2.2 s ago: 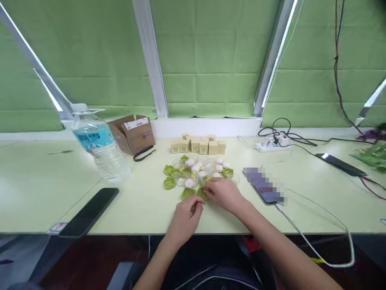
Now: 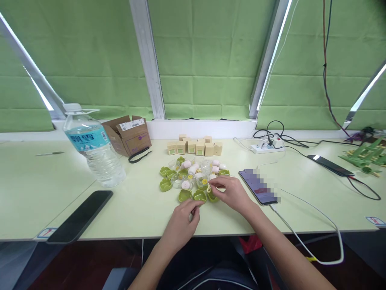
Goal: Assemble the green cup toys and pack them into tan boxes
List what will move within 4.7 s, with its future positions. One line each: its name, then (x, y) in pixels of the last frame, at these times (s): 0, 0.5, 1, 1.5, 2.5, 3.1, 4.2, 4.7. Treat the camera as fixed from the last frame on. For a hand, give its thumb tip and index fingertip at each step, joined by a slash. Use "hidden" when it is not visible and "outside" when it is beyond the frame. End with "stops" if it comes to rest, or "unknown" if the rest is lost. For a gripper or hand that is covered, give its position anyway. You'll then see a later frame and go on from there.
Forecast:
green plastic cup: (212, 194) (212, 194) (212, 194) (212, 193) (208, 186) (208, 190) (207, 197) (208, 199)
small yellow ring stem: (209, 188) (214, 190) (215, 190) (217, 189) (213, 185) (210, 188) (209, 196) (210, 197)
left hand: (198, 209)/(205, 206) (200, 212)/(207, 207) (213, 204)/(213, 198) (211, 201)/(211, 201) (205, 194)/(207, 193) (207, 199)/(211, 199) (206, 202)/(212, 190) (207, 202)/(214, 190)
right hand: (213, 186)/(208, 185) (217, 188)/(212, 185) (219, 187)/(212, 185) (220, 186)/(214, 184) (218, 187)/(214, 182) (213, 193)/(212, 192) (214, 197)/(210, 197) (214, 198)/(211, 199)

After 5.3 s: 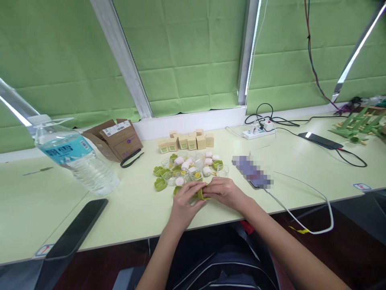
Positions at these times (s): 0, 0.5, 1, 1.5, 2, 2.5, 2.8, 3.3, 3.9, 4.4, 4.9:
green plastic cup: (202, 193) (200, 187) (205, 192) (205, 193) (205, 193) (205, 195) (204, 193) (200, 192) (199, 192) (197, 190) (196, 188)
pale pink ball insert: (206, 171) (206, 171) (206, 171) (206, 171) (206, 171) (206, 171) (206, 171) (206, 171) (206, 170) (205, 175) (204, 185)
left hand: (205, 198)/(206, 185) (202, 194)/(200, 180) (202, 196)/(200, 182) (200, 193)/(202, 197) (195, 192)/(197, 197) (196, 192)/(196, 197) (195, 191)/(196, 186) (203, 198)/(202, 183) (202, 197)/(201, 184) (200, 196)/(199, 182) (197, 194)/(196, 179)
right hand: (204, 194)/(201, 197) (210, 183)/(208, 183) (209, 189)/(217, 196) (208, 189)/(216, 195) (208, 189)/(214, 194) (208, 190)/(215, 196) (209, 189)/(214, 196) (207, 185)/(213, 194) (207, 175)/(207, 168) (205, 182)/(204, 170) (208, 186)/(205, 179)

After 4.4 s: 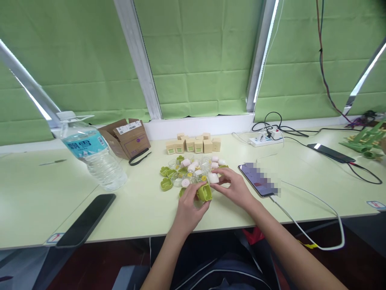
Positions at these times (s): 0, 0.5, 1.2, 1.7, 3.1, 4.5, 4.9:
pale pink ball insert: (213, 178) (213, 187) (211, 189) (210, 191) (209, 192) (208, 190) (207, 189)
left hand: (207, 199)/(207, 184) (204, 197)/(204, 181) (204, 197)/(206, 181) (206, 198)/(207, 181) (202, 193)/(205, 184) (209, 197)/(206, 181) (207, 197)/(205, 182)
right hand: (212, 184)/(211, 173) (215, 189)/(213, 182) (213, 193)/(214, 187) (210, 198)/(209, 187) (209, 199)/(204, 186) (216, 192)/(208, 187) (225, 179)/(218, 176)

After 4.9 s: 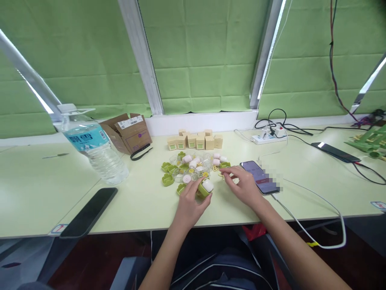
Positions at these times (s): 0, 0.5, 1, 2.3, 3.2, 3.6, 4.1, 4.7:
green plastic cup: (203, 189) (203, 190) (203, 190) (206, 186) (214, 187) (215, 184) (227, 175) hidden
small yellow ring stem: hidden hidden hidden (199, 187) hidden hidden (225, 171) hidden
clear plastic cover: (231, 173) (230, 173) (230, 178) (216, 185) (217, 192) (217, 190) (228, 181) hidden
left hand: (208, 193)/(206, 178) (210, 193)/(206, 179) (209, 194)/(206, 178) (210, 194)/(205, 178) (212, 194)/(211, 180) (207, 189)/(209, 178) (202, 189)/(208, 189) (202, 190)/(209, 191)
right hand: (226, 176)/(220, 173) (227, 177)/(227, 160) (224, 180)/(225, 166) (216, 192)/(211, 178) (213, 196)/(211, 177) (214, 193)/(211, 175) (224, 180)/(225, 170) (223, 173)/(219, 169)

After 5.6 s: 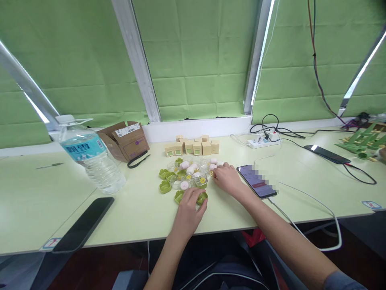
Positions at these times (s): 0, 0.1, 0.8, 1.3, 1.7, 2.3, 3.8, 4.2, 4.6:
small yellow ring stem: (213, 174) (212, 175) (209, 194) (206, 194) (207, 192) (208, 194) hidden hidden hidden
left hand: (204, 199)/(207, 192) (204, 197)/(206, 191) (205, 199)/(204, 188) (206, 200)/(205, 188) (209, 198)/(209, 182) (210, 202)/(210, 187) (210, 204)/(214, 191) stops
right hand: (217, 176)/(216, 177) (215, 174)/(214, 177) (211, 195)/(207, 196) (210, 196)/(206, 193) (211, 196)/(207, 192) (210, 197)/(207, 193) (211, 199)/(209, 202) (210, 199)/(207, 199) (211, 198)/(210, 202)

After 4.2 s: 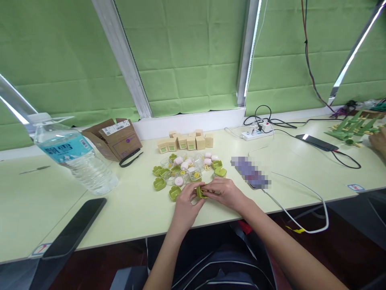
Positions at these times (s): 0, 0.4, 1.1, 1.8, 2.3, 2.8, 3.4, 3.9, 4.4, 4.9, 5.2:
small yellow ring stem: hidden hidden hidden (201, 186) (204, 188) (206, 192) (206, 196) (206, 196) hidden hidden hidden
left hand: (204, 198)/(205, 184) (202, 200)/(206, 186) (204, 198)/(204, 185) (204, 194)/(197, 180) (196, 186)/(199, 183) (198, 187)/(199, 193) (196, 188)/(196, 196) (195, 187)/(195, 196) (201, 191)/(202, 198) (198, 189)/(200, 193) (206, 197)/(205, 185)
right hand: (203, 193)/(201, 194) (204, 192)/(204, 196) (203, 192)/(200, 194) (205, 185)/(204, 186) (207, 186)/(211, 199) (207, 192)/(216, 201) (208, 196)/(218, 203) (208, 197)/(218, 203) (207, 191)/(207, 198) (206, 189)/(208, 198) (204, 189)/(211, 199)

